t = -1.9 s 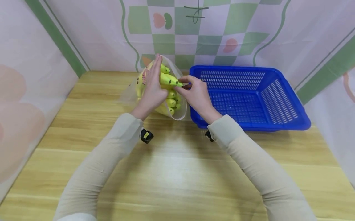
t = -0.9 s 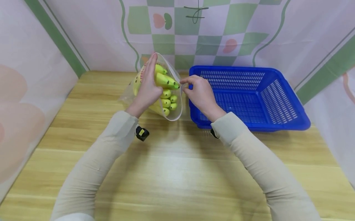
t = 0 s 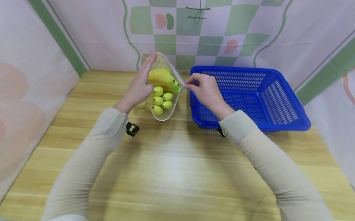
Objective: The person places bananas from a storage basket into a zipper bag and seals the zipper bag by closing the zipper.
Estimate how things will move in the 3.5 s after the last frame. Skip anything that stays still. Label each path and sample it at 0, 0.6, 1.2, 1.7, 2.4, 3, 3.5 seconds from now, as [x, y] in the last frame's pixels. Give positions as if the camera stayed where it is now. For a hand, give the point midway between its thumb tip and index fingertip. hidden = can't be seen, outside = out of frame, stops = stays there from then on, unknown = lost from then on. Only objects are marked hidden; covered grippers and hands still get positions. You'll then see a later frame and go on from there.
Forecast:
left hand: [160, 70] [136, 64] [148, 77] [146, 79] [136, 72] [141, 71] [143, 73]
right hand: [193, 85] [198, 69] [206, 65] [196, 71] [194, 70] [199, 69] [200, 60]

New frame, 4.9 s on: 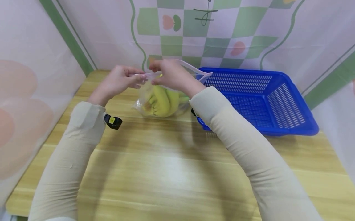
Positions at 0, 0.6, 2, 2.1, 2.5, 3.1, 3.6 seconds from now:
left hand: [153, 77] [149, 79] [145, 74] [143, 74] [155, 76] [160, 78] [158, 78]
right hand: [158, 76] [160, 78] [158, 80] [159, 80] [160, 80] [160, 80] [167, 81]

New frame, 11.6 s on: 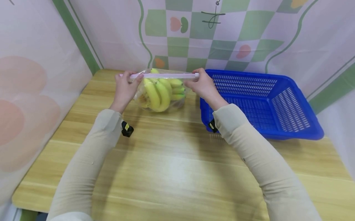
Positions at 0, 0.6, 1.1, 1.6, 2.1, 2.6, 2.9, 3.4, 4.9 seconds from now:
left hand: [147, 75] [148, 77] [147, 79] [154, 79] [161, 84] [157, 84] [155, 88] [156, 93] [154, 91]
right hand: [197, 77] [195, 83] [190, 85] [188, 86] [186, 87] [183, 84] [188, 83] [184, 85] [178, 97]

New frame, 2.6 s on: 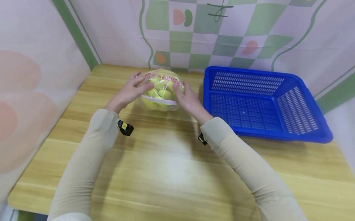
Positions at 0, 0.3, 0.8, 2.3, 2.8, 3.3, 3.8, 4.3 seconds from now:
clear zipper bag of bananas: [161, 91] [162, 89] [162, 88] [159, 94] [154, 93] [144, 91] [146, 90] [150, 93]
left hand: [159, 81] [157, 85] [158, 91] [156, 88] [151, 82] [142, 77] [142, 78] [146, 75]
right hand: [187, 81] [191, 80] [187, 82] [180, 95] [174, 96] [162, 96] [167, 98] [173, 98]

